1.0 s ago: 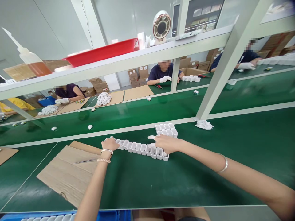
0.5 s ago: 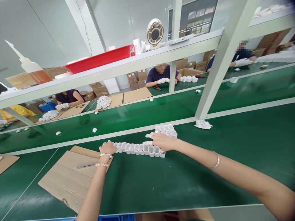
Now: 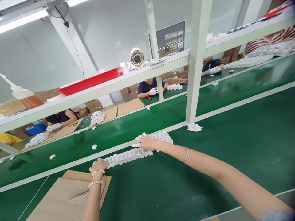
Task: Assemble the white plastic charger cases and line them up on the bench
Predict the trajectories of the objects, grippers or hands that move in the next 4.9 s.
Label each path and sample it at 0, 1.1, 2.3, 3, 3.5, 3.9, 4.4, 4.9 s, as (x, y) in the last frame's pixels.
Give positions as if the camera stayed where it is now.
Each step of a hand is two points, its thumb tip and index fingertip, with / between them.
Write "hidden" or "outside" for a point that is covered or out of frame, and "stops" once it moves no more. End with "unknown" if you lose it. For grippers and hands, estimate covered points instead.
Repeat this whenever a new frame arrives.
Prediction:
white plastic charger case: hidden (140, 129) (138, 129) (118, 141) (102, 144) (90, 147) (95, 145) (126, 137)
white plastic charger case: hidden (143, 149) (143, 149) (143, 149) (135, 163) stops
white plastic charger case: hidden hidden hidden (139, 140) (142, 146) (144, 150) stops
white charger insert with circuit board: (94, 147) (94, 147) (94, 147) (94, 147) (94, 147) (94, 147) (108, 129) (133, 122)
left hand: (109, 161)/(103, 162) (115, 158)/(113, 158) (125, 139)/(126, 135) (124, 149)/(123, 139) (112, 153)/(104, 147) (104, 155)/(93, 158) (106, 153)/(96, 154) (127, 146)/(126, 134)
right hand: (148, 146)/(137, 146) (141, 130)/(141, 127) (141, 130)/(141, 127) (136, 143)/(138, 140) (130, 151)/(129, 147) (132, 133)/(131, 131) (132, 135)/(131, 130) (142, 143)/(139, 132)

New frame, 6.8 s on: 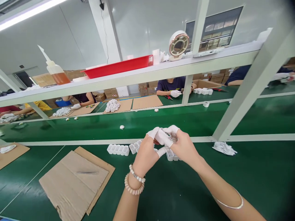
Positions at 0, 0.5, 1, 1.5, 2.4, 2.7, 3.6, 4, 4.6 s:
white plastic charger case: (162, 137) (159, 126) (166, 128) (174, 130) stops
white plastic charger case: (141, 164) (141, 164) (141, 164) (142, 162) (148, 143) (150, 154) (153, 155) (154, 151) (154, 145)
white charger insert with circuit board: (122, 127) (122, 127) (122, 127) (126, 125) hidden (180, 149) (176, 155) (178, 149) (173, 141)
left hand: (163, 147)/(159, 130) (121, 154)/(123, 149) (125, 154)/(125, 147) (140, 168)/(141, 160) (148, 155)/(147, 133) (139, 152)/(150, 148) (150, 150)/(151, 158) (152, 146)/(155, 151) (151, 140)/(154, 146)
right hand: (161, 136)/(162, 134) (155, 128)/(156, 125) (147, 129)/(147, 125) (135, 128)/(135, 125) (169, 145)/(165, 126) (175, 160)/(172, 139) (175, 166)/(168, 154) (171, 157)/(168, 146) (167, 157)/(159, 143)

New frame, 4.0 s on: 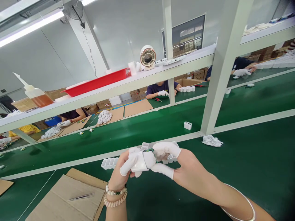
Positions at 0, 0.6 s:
white plastic charger case: (139, 161) (139, 155)
white charger insert with circuit board: (149, 160) (139, 155)
right hand: (155, 165)/(151, 154) (152, 165)/(143, 152)

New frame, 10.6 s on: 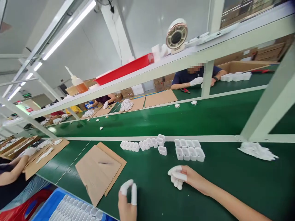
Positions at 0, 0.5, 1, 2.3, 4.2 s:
blue crate of white cases: (69, 210) (69, 210) (69, 210) hidden outside
left hand: (133, 188)/(130, 183) (145, 183)/(143, 177) unknown
right hand: (172, 171)/(169, 176) (172, 172)/(169, 176) (172, 173)/(169, 176) (174, 175)/(169, 178) outside/(103, 213)

